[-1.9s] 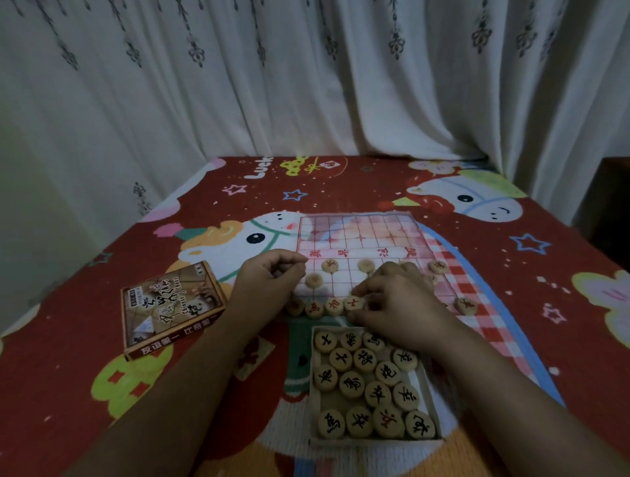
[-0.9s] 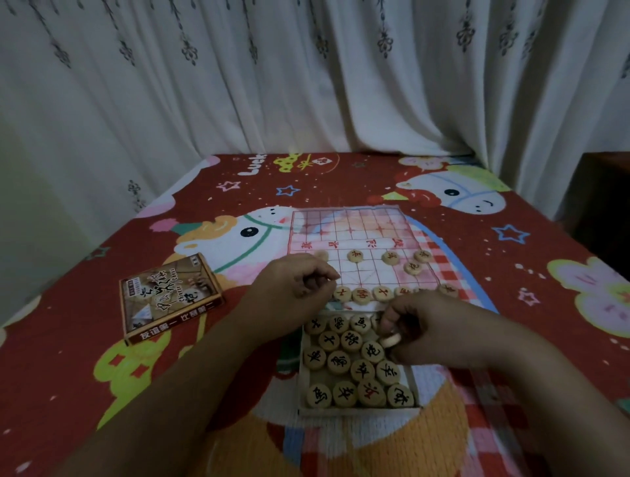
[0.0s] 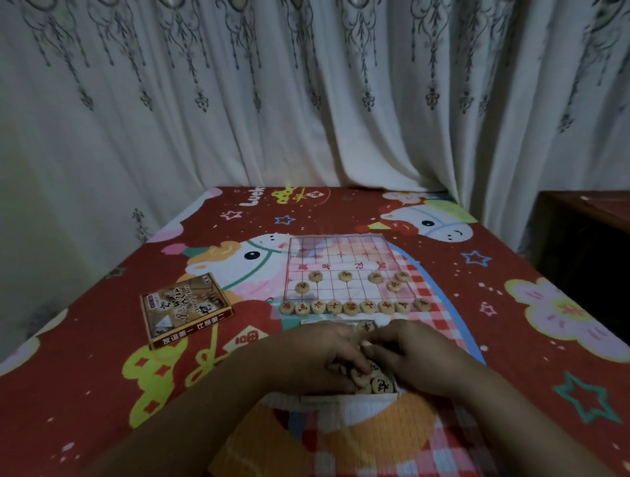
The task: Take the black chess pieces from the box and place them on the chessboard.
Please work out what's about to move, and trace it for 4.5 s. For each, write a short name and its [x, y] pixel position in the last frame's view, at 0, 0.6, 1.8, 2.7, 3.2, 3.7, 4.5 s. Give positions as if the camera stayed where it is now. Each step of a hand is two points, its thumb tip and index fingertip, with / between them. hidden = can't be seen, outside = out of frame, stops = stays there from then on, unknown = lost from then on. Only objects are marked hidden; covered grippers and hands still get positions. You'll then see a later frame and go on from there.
round wooden chess piece, red soldier: [361, 377] [318, 284] [289, 279] stops
round wooden chess piece, black soldier: [367, 345] [364, 302] [381, 267] [389, 247] [387, 249] [388, 251] hidden
left hand: [355, 382]/[373, 365] [323, 291]/[325, 277] [268, 269]/[279, 256] [272, 268]/[282, 259] stops
right hand: [364, 345]/[362, 345] [358, 309]/[364, 304] [375, 275]/[380, 262] [379, 248]/[387, 248] [386, 254]/[390, 251] [403, 254]/[386, 251] [366, 271]/[358, 265]

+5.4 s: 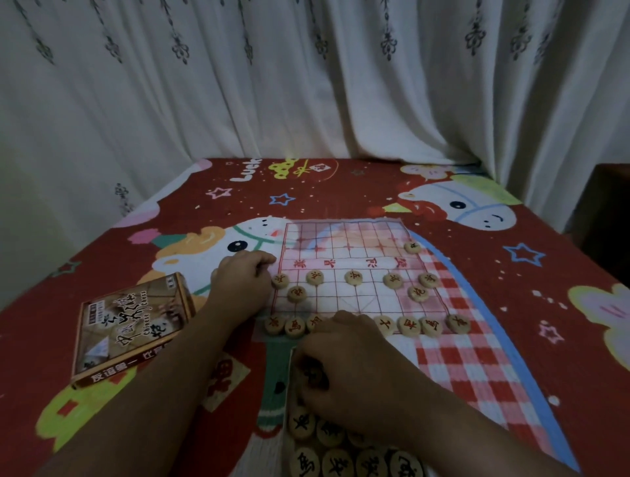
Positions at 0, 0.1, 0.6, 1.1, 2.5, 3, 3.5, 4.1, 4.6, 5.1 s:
round wooden chess piece, black advisor: [306, 365] [307, 364] [384, 244] stops
round wooden chess piece, black advisor: [323, 386] [323, 386] [323, 386] [323, 386] [351, 307] [358, 251] [360, 219] stops
round wooden chess piece, black elephant: [332, 364] [332, 364] [332, 364] [332, 364] [332, 364] [332, 364] [332, 364] [332, 364] [331, 363] [326, 378]
left hand: [263, 268]/[274, 259] [263, 268]/[274, 260] [264, 269]/[274, 259] [263, 268]/[273, 258] [318, 263]/[328, 263] [315, 253]/[321, 254] [271, 254]/[285, 247] [274, 254]/[285, 249] [272, 256]/[284, 249] [286, 255]/[296, 250]
right hand: [296, 375]/[297, 371] [295, 376]/[296, 371] [385, 242]/[389, 241] [375, 240]/[379, 242] [347, 316]/[344, 300] [351, 258]/[356, 244] [357, 218]/[365, 219] [379, 212]/[374, 206] [334, 369]/[333, 357] [350, 358]/[335, 341]

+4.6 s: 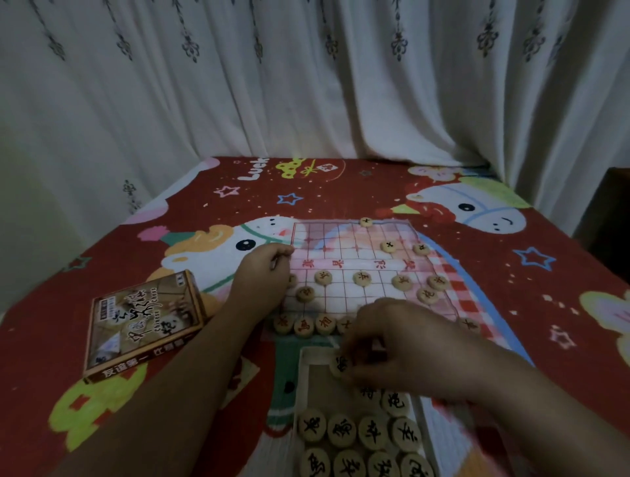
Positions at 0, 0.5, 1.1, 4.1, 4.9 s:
round wooden chess piece, black elephant: [341, 363] [337, 379] [337, 375] [353, 285] hidden
round wooden chess piece, black horse: [367, 365] [367, 365] [367, 365] hidden [410, 219]
left hand: [281, 255]/[293, 248] [296, 255]/[306, 249] [353, 387]/[362, 353] [358, 280]/[362, 278] [327, 253]/[342, 228]
right hand: [344, 370]/[343, 357] [360, 358]/[346, 341] [395, 375]/[392, 366] [371, 232]/[369, 240] [408, 221]/[412, 216]

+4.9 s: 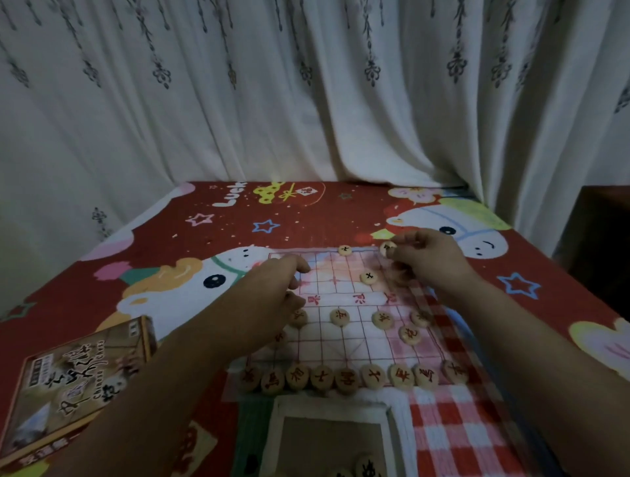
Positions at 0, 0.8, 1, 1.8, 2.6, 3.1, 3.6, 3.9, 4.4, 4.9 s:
round wooden chess piece, black elephant: hidden hidden hidden [310, 277] [322, 272] [365, 244] [358, 250] stops
round wooden chess piece, black horse: [389, 250] [373, 247] [374, 248] hidden hidden hidden hidden [374, 250] stops
left hand: [298, 294]/[314, 265] [307, 293]/[319, 259] [308, 291]/[321, 257] [331, 283]/[326, 227] [318, 285]/[321, 252] [299, 277]/[308, 265] [300, 280]/[308, 266] [300, 278]/[306, 265] [303, 336]/[305, 335] [278, 440]/[292, 407]
right hand: [387, 252]/[391, 247] [377, 239]/[373, 239] [383, 240]/[376, 244] [315, 272]/[316, 268] [326, 274]/[326, 268] [366, 245]/[367, 237] [358, 249]/[361, 245] [378, 244]/[375, 246] [384, 335]/[378, 337] outside/[347, 450]

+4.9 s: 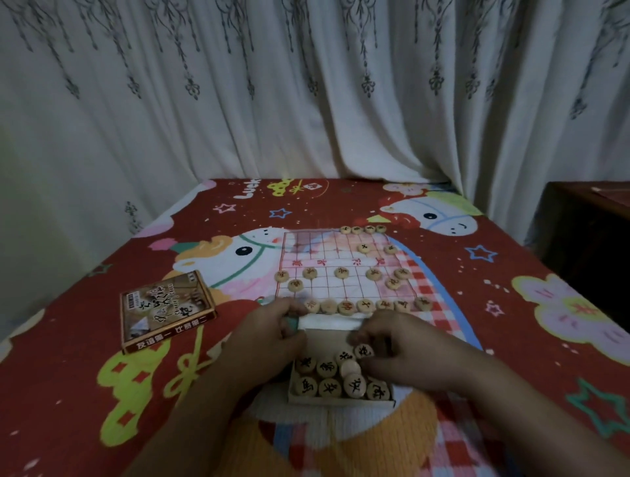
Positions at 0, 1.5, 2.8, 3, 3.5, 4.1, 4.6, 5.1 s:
round wooden chess piece, black cannon: [363, 351] [302, 236] [297, 243] stops
round wooden chess piece, black general: [345, 358] [345, 358] [345, 358] [344, 358] [344, 327] [336, 231] stops
left hand: [301, 333]/[311, 313] [264, 261]/[270, 245] [267, 265]/[273, 250] [266, 265]/[272, 250] [266, 266]/[273, 249] [269, 261]/[274, 247] stops
right hand: [359, 359]/[346, 337] [296, 239]/[297, 230] [345, 335]/[329, 330] [355, 358]/[327, 350] [347, 327]/[341, 316] [332, 231]/[336, 228] [327, 231]/[336, 230] [350, 222]/[345, 222]

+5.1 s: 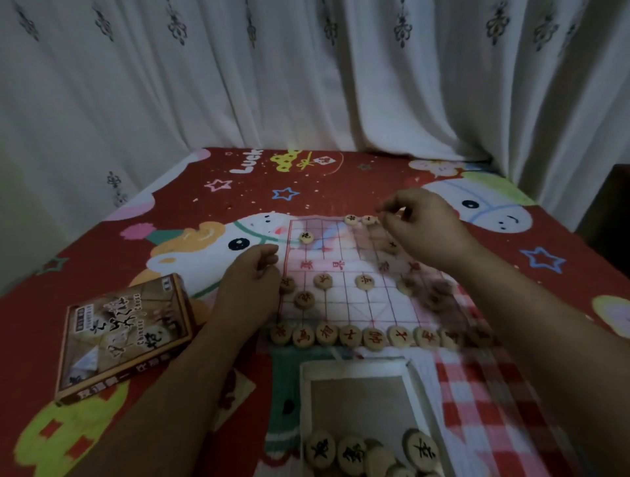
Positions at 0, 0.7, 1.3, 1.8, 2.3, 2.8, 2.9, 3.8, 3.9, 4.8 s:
round wooden chess piece, black soldier: [421, 449] [420, 448] [403, 422] [416, 371] [364, 238] [356, 247] stops
round wooden chess piece, black chariot: [320, 448] [320, 448] [320, 448] [320, 448] [320, 448] [320, 448] [320, 448] [319, 448] [320, 448] [349, 325]
right hand: [381, 217]/[374, 217] outside/[401, 437] [411, 451]/[395, 412] [421, 382]/[408, 359] [359, 246]/[361, 235] [354, 245]/[363, 240] [360, 238]/[368, 228] [326, 454]/[309, 436] [320, 462]/[300, 444] [348, 333]/[343, 319]

